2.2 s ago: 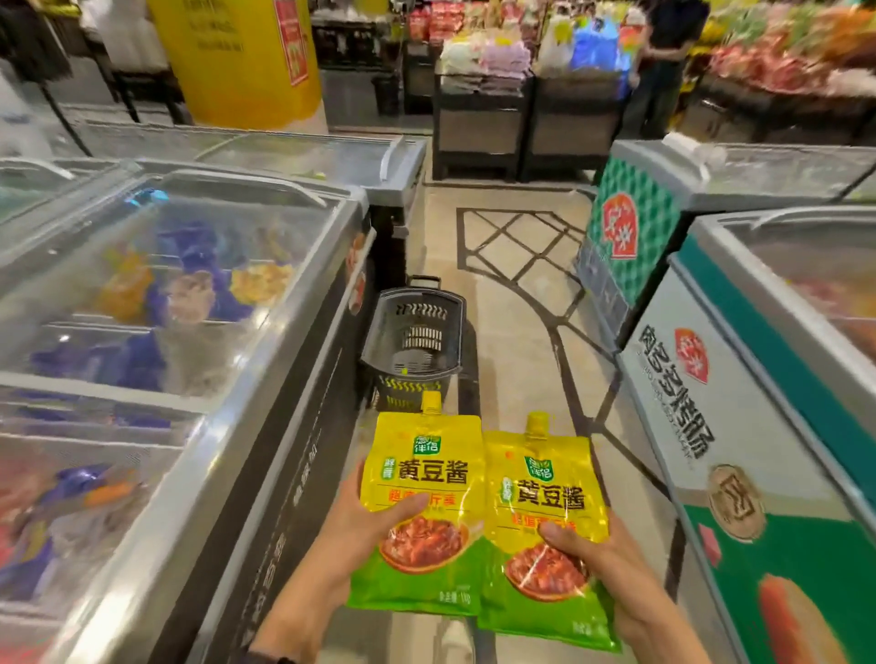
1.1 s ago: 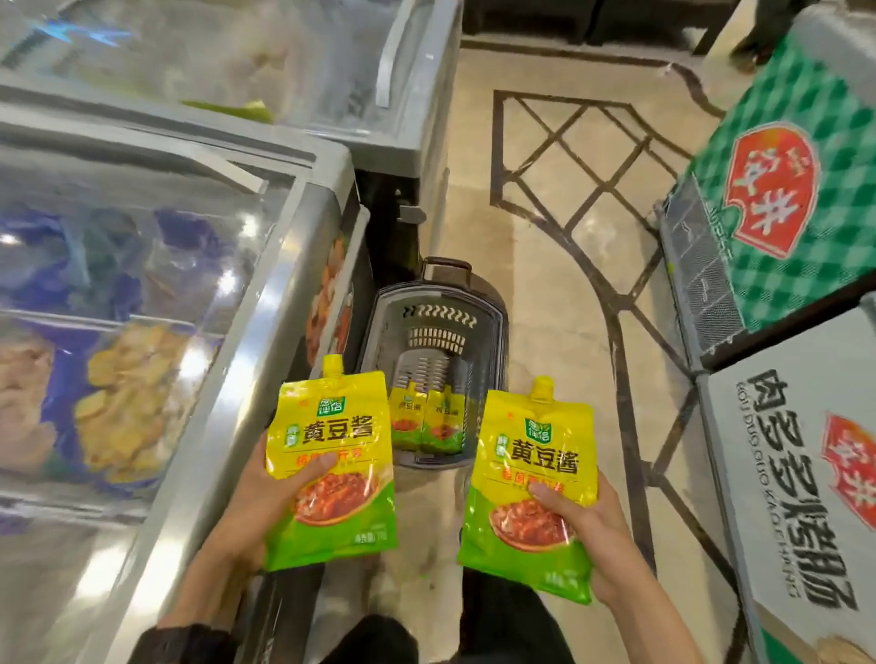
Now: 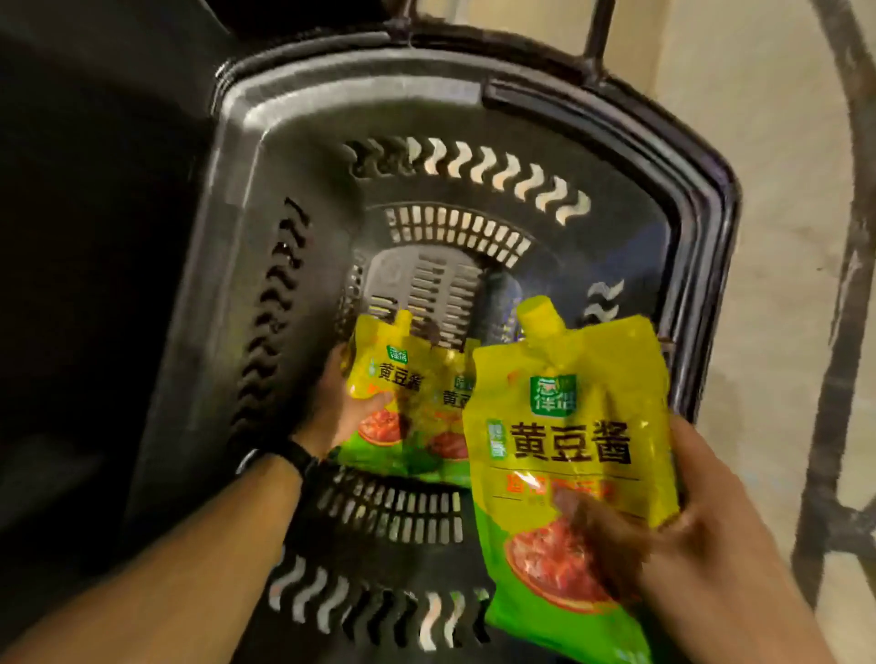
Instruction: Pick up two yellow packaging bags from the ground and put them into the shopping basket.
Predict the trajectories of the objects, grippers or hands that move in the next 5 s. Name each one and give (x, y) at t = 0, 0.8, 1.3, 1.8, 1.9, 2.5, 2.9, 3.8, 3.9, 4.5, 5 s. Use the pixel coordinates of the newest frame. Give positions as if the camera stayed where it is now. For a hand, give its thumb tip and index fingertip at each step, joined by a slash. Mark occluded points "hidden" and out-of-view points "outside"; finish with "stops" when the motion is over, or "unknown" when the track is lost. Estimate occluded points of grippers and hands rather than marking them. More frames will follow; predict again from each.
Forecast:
yellow soybean paste pouch: (386, 394) (378, 391) (378, 396) (377, 395) (374, 397) (371, 403) (369, 407) (381, 404) (381, 404) (381, 404) hidden
yellow soybean paste pouch: (575, 479) (430, 289) (436, 285) (442, 280) (439, 284) (447, 292) (447, 292) (447, 300) (447, 300) (447, 300) hidden
left hand: (388, 402)/(356, 351) (376, 446)/(376, 390) (389, 436)/(383, 392) (412, 403)/(406, 366) (411, 403)/(406, 363) (410, 410)/(403, 366) (405, 407)/(397, 373) (384, 391)/(386, 338) (373, 402)/(378, 334) unknown
right hand: (551, 508)/(579, 426) (431, 275)/(424, 257) (425, 317)/(405, 280) (401, 310)/(379, 279) (406, 311)/(385, 280) (425, 312)/(409, 277) (442, 303)/(423, 272) (449, 359)/(460, 272) (472, 385)/(497, 270) unknown

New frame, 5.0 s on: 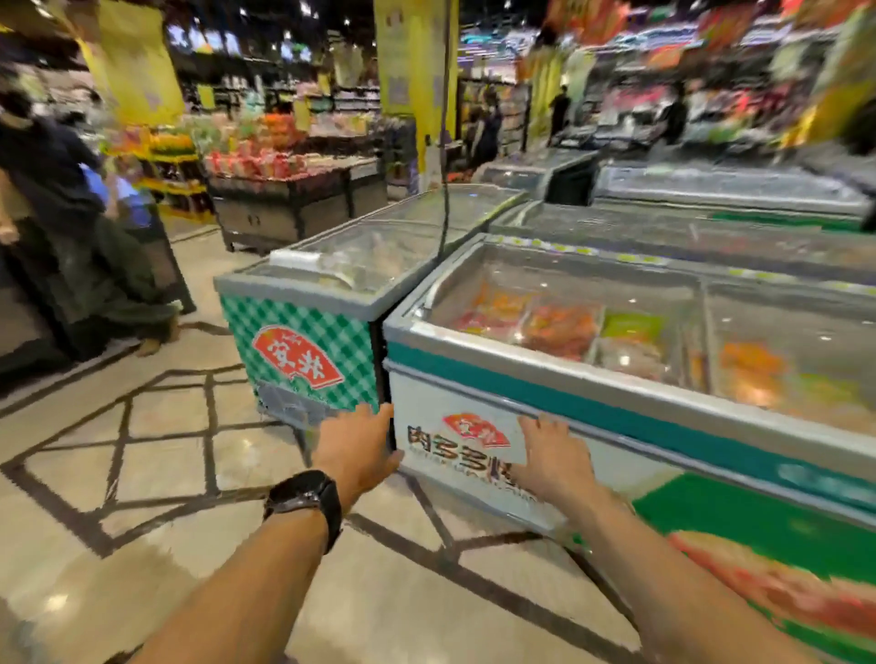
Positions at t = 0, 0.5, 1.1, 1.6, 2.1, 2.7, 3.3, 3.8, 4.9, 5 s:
left hand: (406, 449)/(389, 404) outside outside outside outside unknown
right hand: (511, 463)/(518, 415) outside unknown

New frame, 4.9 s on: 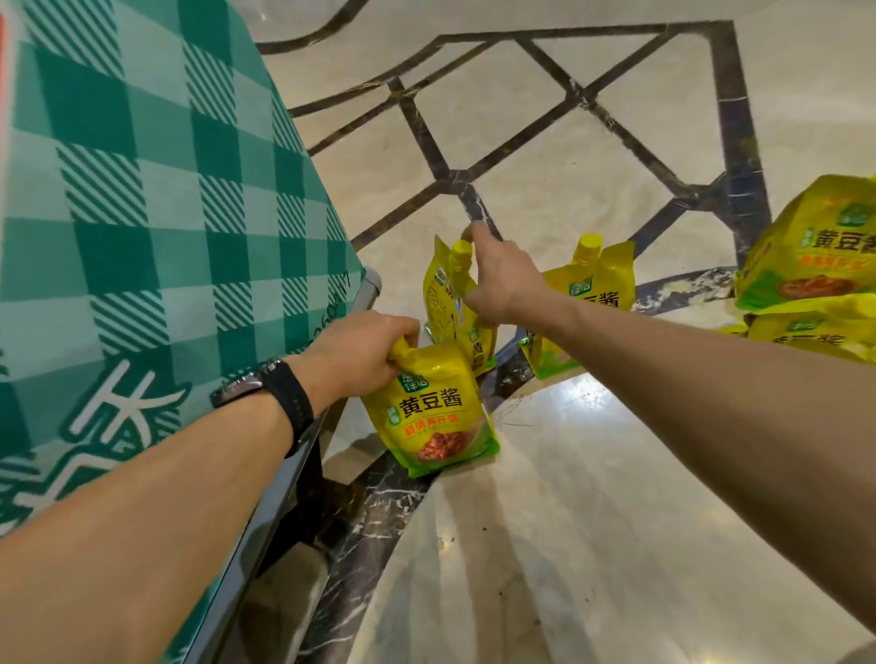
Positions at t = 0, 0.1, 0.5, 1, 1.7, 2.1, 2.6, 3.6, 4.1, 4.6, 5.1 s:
yellow soybean paste pouch: (431, 408) (425, 406) (424, 411) (410, 416) (407, 422) (407, 424) (408, 429) (449, 447) (452, 456) stops
yellow soybean paste pouch: (458, 308) (466, 319) (482, 335) (496, 363) (530, 436) (527, 437) (546, 413) (564, 432) (564, 459) (562, 459) (565, 444)
left hand: (405, 357)/(412, 346) (383, 357)/(398, 349) (408, 385)/(398, 365) (396, 391)/(388, 372) (397, 408)/(402, 382) (375, 402)/(366, 387) (411, 444)/(398, 419) (436, 468)/(416, 428) (457, 478)/(434, 437) (431, 445)/(395, 394) (417, 459)/(415, 407)
right hand: (478, 294)/(469, 249) (474, 296)/(456, 244) (520, 303)/(483, 284) (484, 318)/(476, 311) (534, 430)/(553, 413) (539, 429)/(545, 436) (539, 416)/(538, 390) (561, 445)/(556, 421) (545, 471)/(546, 440) (546, 460)/(557, 406) (556, 449)/(540, 388)

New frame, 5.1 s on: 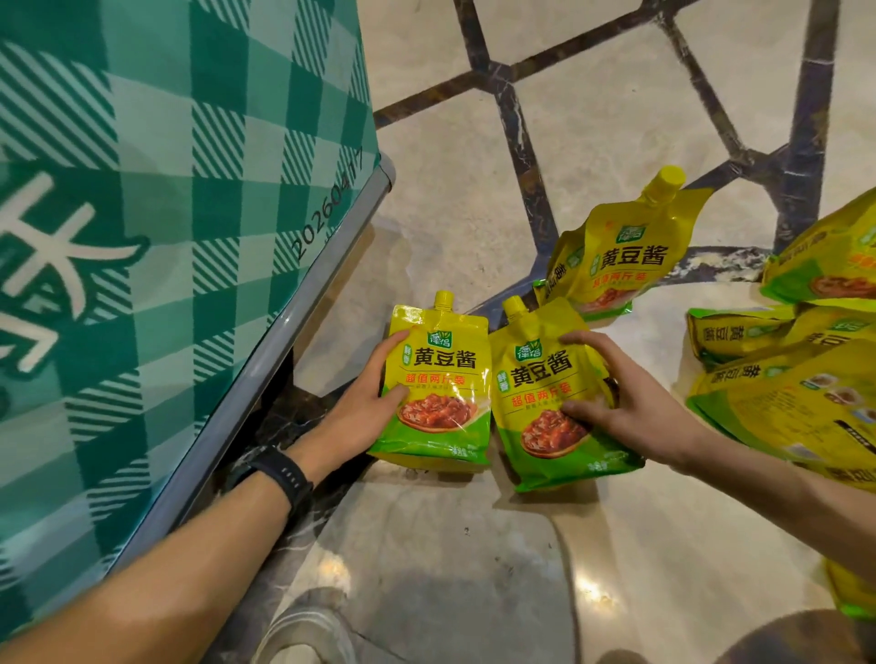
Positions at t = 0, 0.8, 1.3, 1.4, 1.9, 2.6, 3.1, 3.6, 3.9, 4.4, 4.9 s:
yellow soybean paste pouch: (435, 387) (430, 422) hidden hidden hidden hidden hidden hidden hidden hidden hidden
yellow soybean paste pouch: (558, 397) (561, 431) hidden hidden hidden hidden hidden hidden hidden hidden hidden
left hand: (404, 385)/(413, 330) (425, 435)/(411, 377) unknown
right hand: (562, 404)/(561, 336) (552, 442)/(562, 372) unknown

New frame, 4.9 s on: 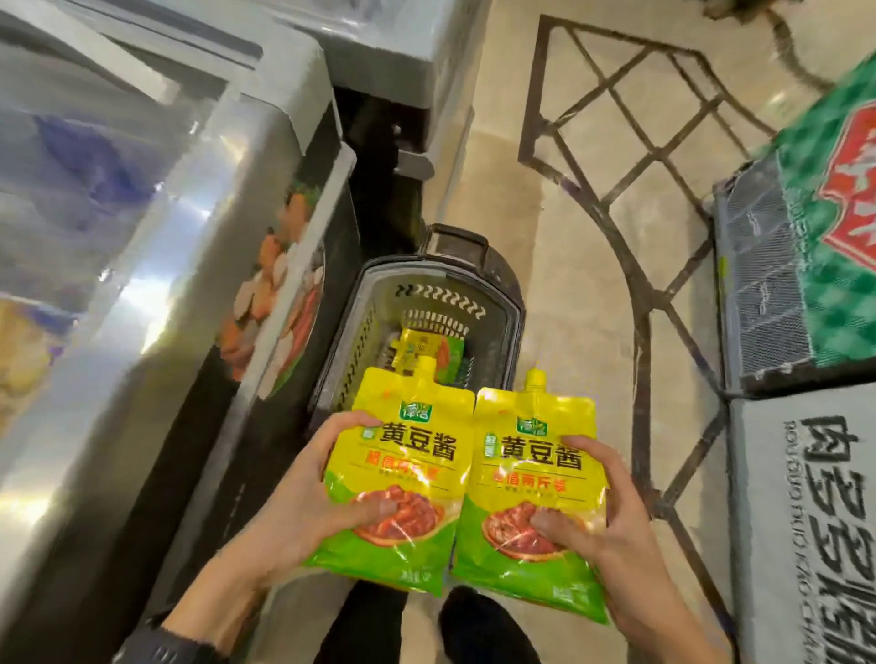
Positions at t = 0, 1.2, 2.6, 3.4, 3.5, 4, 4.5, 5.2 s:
yellow soybean paste pouch: (398, 476) (428, 432) (437, 419) (435, 419) (436, 419) (435, 423) (435, 423) hidden
yellow soybean paste pouch: (534, 500) (444, 354) (416, 350) (425, 345) (424, 345) (423, 349) (423, 349) hidden
left hand: (391, 512)/(375, 432) (441, 434)/(420, 413) (434, 430)/(432, 401) (424, 426)/(422, 398) (423, 427)/(421, 399) (421, 391)/(406, 373) (414, 324)/(380, 258) unknown
right hand: (531, 533)/(557, 449) (447, 365)/(431, 333) (433, 334)/(426, 326) (420, 355)/(412, 338) (420, 355)/(412, 337) (428, 358)/(423, 328) (498, 304)/(504, 220) outside

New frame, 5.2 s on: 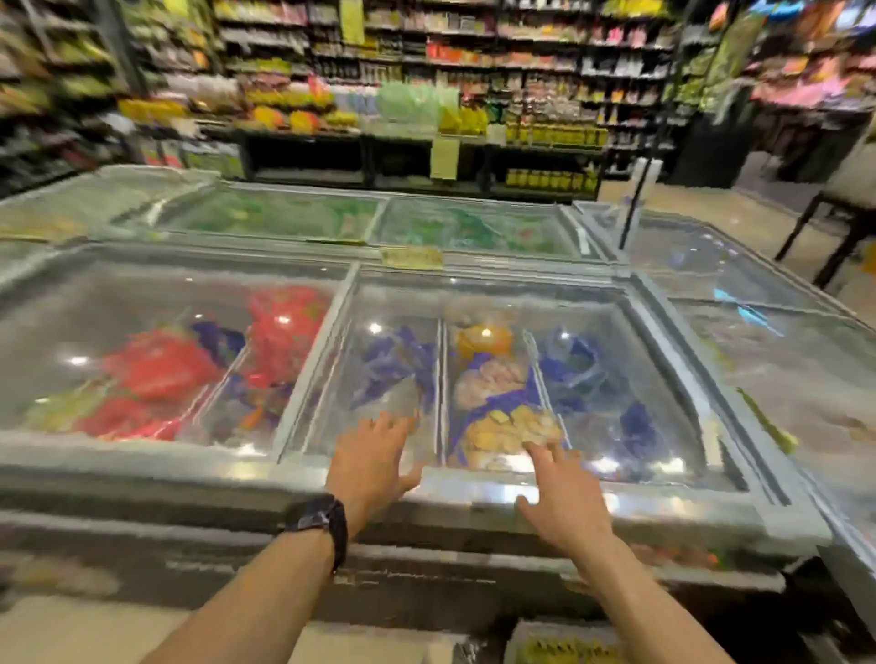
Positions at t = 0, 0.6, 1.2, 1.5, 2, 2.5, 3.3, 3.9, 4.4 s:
left hand: (421, 471)/(411, 425) outside unknown
right hand: (513, 495)/(524, 443) outside unknown

